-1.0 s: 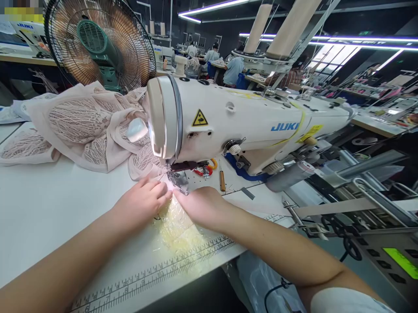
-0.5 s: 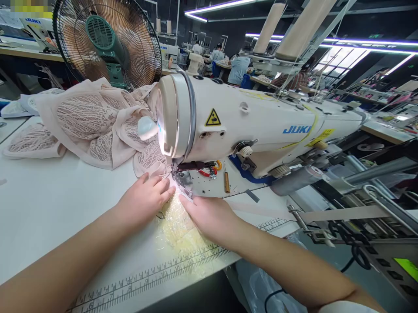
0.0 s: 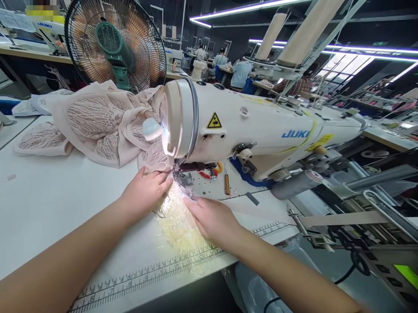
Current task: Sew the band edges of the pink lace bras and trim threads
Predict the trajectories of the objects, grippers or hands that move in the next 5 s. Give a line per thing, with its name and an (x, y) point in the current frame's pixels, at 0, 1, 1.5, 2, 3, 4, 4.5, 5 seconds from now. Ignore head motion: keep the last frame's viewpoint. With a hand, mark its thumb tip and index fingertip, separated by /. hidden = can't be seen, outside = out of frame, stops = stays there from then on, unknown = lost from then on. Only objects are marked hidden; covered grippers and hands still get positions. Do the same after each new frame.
red and yellow handled scissors: (210, 171) (207, 173) (206, 174) (210, 178) outside outside outside outside
pink lace bra: (157, 159) (149, 142) (146, 139) (142, 140) outside outside outside hidden
left hand: (156, 187)/(170, 180) (149, 181)/(159, 175) (149, 177)/(158, 171) (147, 178)/(157, 169) unknown

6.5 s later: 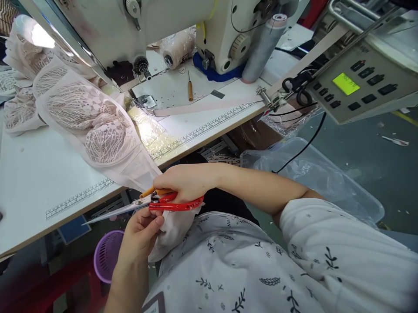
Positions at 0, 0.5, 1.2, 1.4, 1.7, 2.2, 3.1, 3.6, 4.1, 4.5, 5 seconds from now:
red and yellow handled scissors: (155, 201) (154, 204) (198, 195) (213, 217) (206, 218) (201, 210) (216, 183) (216, 167) (166, 221) (171, 218) (175, 220)
pink lace bra: (170, 230) (171, 232) (165, 227) (164, 226) (166, 226) (167, 225) (157, 228) (162, 226) (158, 233) (147, 240) (143, 251)
left hand: (164, 217)/(161, 219) (167, 214)/(167, 212) (161, 212)/(163, 214) (161, 211)/(163, 214) (168, 207)/(167, 214) (173, 207)/(171, 215) (147, 222)/(152, 224) (157, 225)/(157, 232) (152, 233)/(159, 234) (118, 261)/(125, 249) (104, 295)/outside
right hand: (168, 205)/(171, 195) (167, 208)/(170, 196) (188, 228)/(198, 199) (211, 241)/(220, 216) (198, 237)/(211, 219) (192, 223)/(210, 211) (202, 192)/(217, 188) (206, 176)/(212, 174) (171, 231)/(176, 217) (165, 232)/(177, 216) (170, 228)/(175, 224)

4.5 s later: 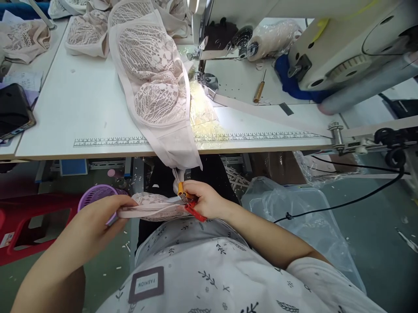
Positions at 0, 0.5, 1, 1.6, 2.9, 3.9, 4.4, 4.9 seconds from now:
red and yellow handled scissors: (187, 200) (190, 204) (195, 218) (194, 211) (188, 215) (186, 206) (199, 211) (212, 215)
pink lace bra: (158, 208) (155, 217) (159, 218) (152, 214) (173, 217) (174, 213) (165, 212) (168, 226)
left hand: (125, 213)/(134, 205) (115, 238)/(120, 260) (131, 215)/(130, 212) (120, 221)/(114, 225) (172, 214)/(169, 223) unknown
right hand: (177, 210)/(194, 202) (183, 208)/(189, 208) (187, 218)/(193, 217) (187, 213)/(194, 213) (193, 213)/(203, 213) (185, 213)/(201, 207) (195, 215)/(212, 210) (199, 222)/(205, 218)

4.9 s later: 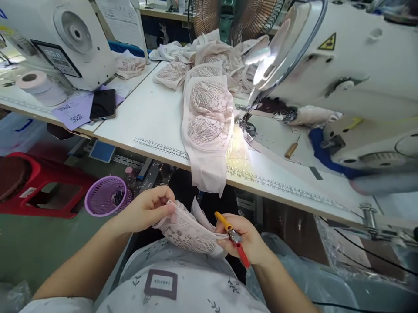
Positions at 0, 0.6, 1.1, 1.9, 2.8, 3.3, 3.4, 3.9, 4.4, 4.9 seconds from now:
red and yellow handled scissors: (234, 237) (240, 241) (236, 232) (253, 219) (245, 214) (244, 192) (261, 170) (271, 167) stops
pink lace bra: (189, 231) (196, 231) (205, 224) (189, 211) (191, 238) (192, 224) (184, 214) (154, 216) (155, 210) (163, 212)
left hand: (177, 207)/(172, 208) (189, 200)/(189, 203) (211, 201)/(219, 185) (223, 217)/(231, 194) (227, 217)/(216, 232) (210, 204)/(204, 214) (186, 196)/(188, 200) (139, 200)/(150, 201) (131, 202)/(135, 200) (143, 204)/(142, 201)
right hand: (216, 241)/(221, 241) (222, 247)/(224, 243) (222, 239)/(224, 231) (230, 219)/(243, 221) (221, 217)/(242, 218) (229, 200)/(254, 198) (258, 175)/(271, 177) (180, 217)/(181, 192) (168, 222)/(172, 218) (184, 240)/(184, 236)

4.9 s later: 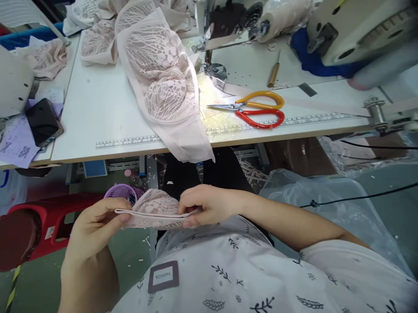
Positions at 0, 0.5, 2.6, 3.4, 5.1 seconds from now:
pink lace bra: (154, 211) (173, 237) (160, 223) (172, 226) (191, 211)
left hand: (130, 213)/(128, 211) (147, 290)/(125, 300) unknown
right hand: (184, 228)/(185, 222) (203, 251)/(220, 250) (192, 223)/(182, 217) (202, 211)/(198, 215) (241, 190)/(246, 181)

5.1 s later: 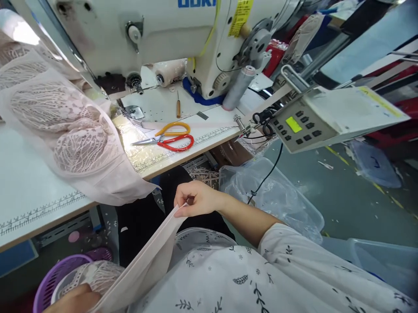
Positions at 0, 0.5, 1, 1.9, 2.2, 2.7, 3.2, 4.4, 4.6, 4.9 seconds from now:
pink lace bra: (127, 276) (121, 269) (109, 284) (97, 261) outside (65, 184) (61, 181) (63, 170) (54, 173) outside
right hand: (175, 221)/(182, 207) (175, 219)/(178, 216) (184, 219)/(174, 216) (170, 192)/(172, 197) (141, 130)/(138, 135) (162, 168)/(153, 167) (163, 171)/(160, 172) (64, 241)/(61, 219) (21, 261)/(40, 248) (97, 149)/(88, 146)

